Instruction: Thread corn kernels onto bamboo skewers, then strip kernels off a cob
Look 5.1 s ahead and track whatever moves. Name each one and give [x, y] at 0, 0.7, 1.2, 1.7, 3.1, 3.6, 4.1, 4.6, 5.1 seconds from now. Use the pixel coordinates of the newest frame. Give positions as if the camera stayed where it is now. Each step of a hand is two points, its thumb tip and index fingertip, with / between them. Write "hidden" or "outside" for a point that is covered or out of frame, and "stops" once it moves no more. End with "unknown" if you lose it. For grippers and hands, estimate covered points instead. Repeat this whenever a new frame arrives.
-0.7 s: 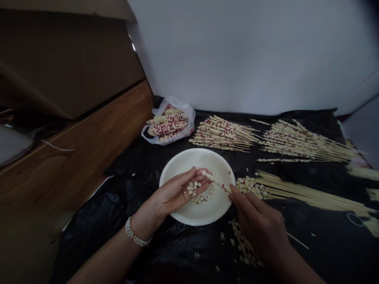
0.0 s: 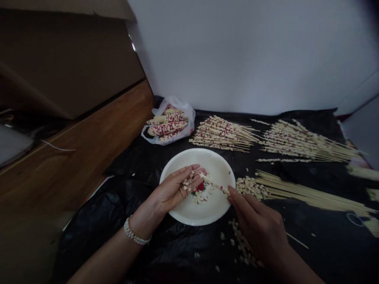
left hand: [192, 169]/[199, 166] [199, 174]/[201, 168] [200, 177]/[201, 169] [199, 176]/[198, 171] [197, 175]/[197, 170] [200, 175]/[200, 169] [201, 175]/[203, 171] [197, 169]/[202, 167] [200, 171]/[203, 167]
right hand: [237, 203]/[228, 190] [238, 203]/[229, 190] [239, 204]/[228, 190] [239, 203]/[229, 190] [240, 204]/[229, 190] [240, 205]/[228, 191] [238, 205]/[228, 191] [242, 204]/[230, 187] [235, 201]/[234, 182]

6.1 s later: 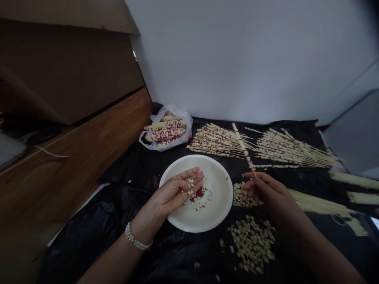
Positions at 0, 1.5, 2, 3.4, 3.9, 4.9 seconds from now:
bamboo skewer loaded with corn kernels: [249, 161] [232, 155] hidden hidden hidden hidden
thin bamboo skewer: hidden hidden hidden [221, 180] [211, 191] [210, 193]
handful of corn kernels: [190, 185] [191, 195] [198, 189] [189, 183] [187, 182] [186, 180]
left hand: [192, 192]/[197, 170] [196, 174]/[209, 176] [199, 209]/[205, 201] [199, 175]/[200, 175] [197, 173]/[194, 168] [190, 166]/[195, 163]
right hand: [253, 175]/[245, 176] [242, 158]/[242, 159] [270, 188]/[269, 190] [230, 192]/[220, 185] [216, 201]/[207, 202] [214, 199]/[203, 194]

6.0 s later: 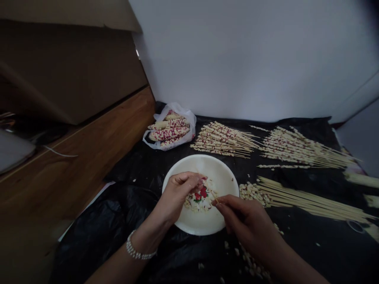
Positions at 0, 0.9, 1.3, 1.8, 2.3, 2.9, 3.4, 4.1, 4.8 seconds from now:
thin bamboo skewer: [216, 200] [219, 189] [219, 189] [227, 190] [221, 196] [222, 198] [220, 197] [219, 198] [218, 199]
handful of corn kernels: [192, 194] [197, 201] [197, 203] [194, 184] [194, 186] [190, 184] [189, 186] [188, 185] [192, 191]
left hand: [203, 177]/[207, 182] [217, 244]/[211, 220] [216, 223]/[207, 230] [199, 169]/[198, 173] [202, 178]/[201, 169] [196, 174]/[199, 165] [194, 171]/[197, 164] [194, 169]/[197, 166] [201, 176]/[203, 174]
right hand: [217, 204]/[214, 218] [223, 195]/[221, 206] [224, 195]/[220, 204] [228, 195]/[219, 192] [225, 205]/[226, 217] [228, 208]/[226, 218] [225, 207]/[225, 220] [224, 206]/[225, 220] [222, 207]/[223, 221]

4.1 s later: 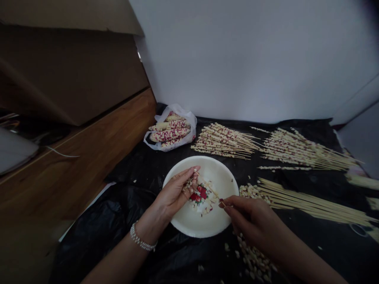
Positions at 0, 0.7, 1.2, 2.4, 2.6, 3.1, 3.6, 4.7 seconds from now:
handful of corn kernels: [189, 186] [193, 192] [198, 193] [187, 185] [188, 183] [187, 184] [187, 185] [195, 192]
left hand: [195, 171]/[198, 167] [201, 178]/[203, 175] [203, 187]/[207, 177] [191, 171]/[191, 164] [192, 170]/[192, 163] [192, 175]/[190, 164] [191, 175]/[188, 163] [201, 179]/[200, 172]
right hand: [224, 208]/[225, 221] [222, 208]/[223, 223] [227, 202]/[223, 212] [220, 209]/[224, 225] [221, 209]/[224, 224] [221, 207]/[222, 223] [220, 208]/[223, 226] [220, 209]/[217, 222]

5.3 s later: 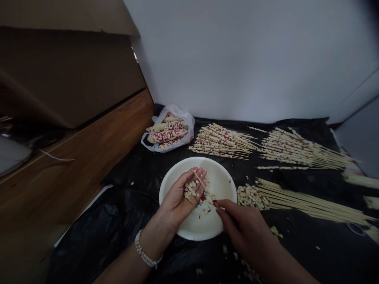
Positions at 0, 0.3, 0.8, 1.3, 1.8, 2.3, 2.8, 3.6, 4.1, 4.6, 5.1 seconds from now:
thin bamboo skewer: [214, 201] [215, 200] [219, 198] [221, 198] [216, 204] stops
handful of corn kernels: [191, 190] [198, 199] [205, 207] [195, 197] [187, 191] [185, 192] [185, 188] [185, 191] [185, 190] [185, 193] [189, 195]
left hand: [195, 172]/[196, 168] [204, 181]/[204, 176] [215, 190]/[218, 187] [201, 188]/[202, 174] [194, 175]/[194, 169] [194, 177]/[193, 167] [188, 172]/[193, 168] [191, 175]/[191, 168] [191, 175]/[190, 168] [192, 176]/[192, 168] [196, 178]/[197, 174]
right hand: [218, 212]/[216, 224] [219, 209]/[217, 222] [223, 205]/[219, 214] [224, 203]/[220, 213] [218, 210]/[218, 224] [217, 213]/[216, 228] [218, 212]/[220, 229] [217, 211]/[219, 230] [217, 212]/[219, 229] [217, 212]/[220, 230] [218, 210]/[219, 226]

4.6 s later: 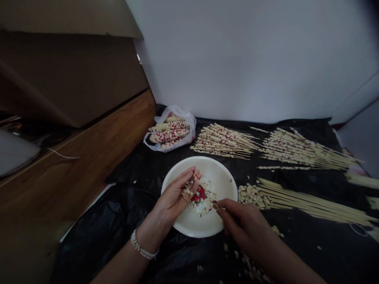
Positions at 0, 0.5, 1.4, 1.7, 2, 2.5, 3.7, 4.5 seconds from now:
thin bamboo skewer: [215, 204] [215, 202] [219, 199] [220, 202] [233, 221] [228, 218] [237, 223] [237, 222]
handful of corn kernels: [187, 190] [190, 192] [203, 207] [200, 196] [209, 207] [196, 192] [204, 206] [197, 205]
left hand: [194, 174]/[193, 167] [197, 176]/[198, 172] [211, 187]/[212, 184] [205, 176]/[209, 175] [220, 187]/[225, 186] [202, 172]/[204, 169] [210, 198]/[215, 184] [218, 221]/[209, 230]
right hand: [218, 210]/[221, 226] [219, 208]/[220, 223] [219, 204]/[224, 225] [219, 199]/[217, 217] [219, 197]/[220, 216] [218, 202]/[219, 226] [221, 194]/[216, 204] [221, 194]/[216, 204]

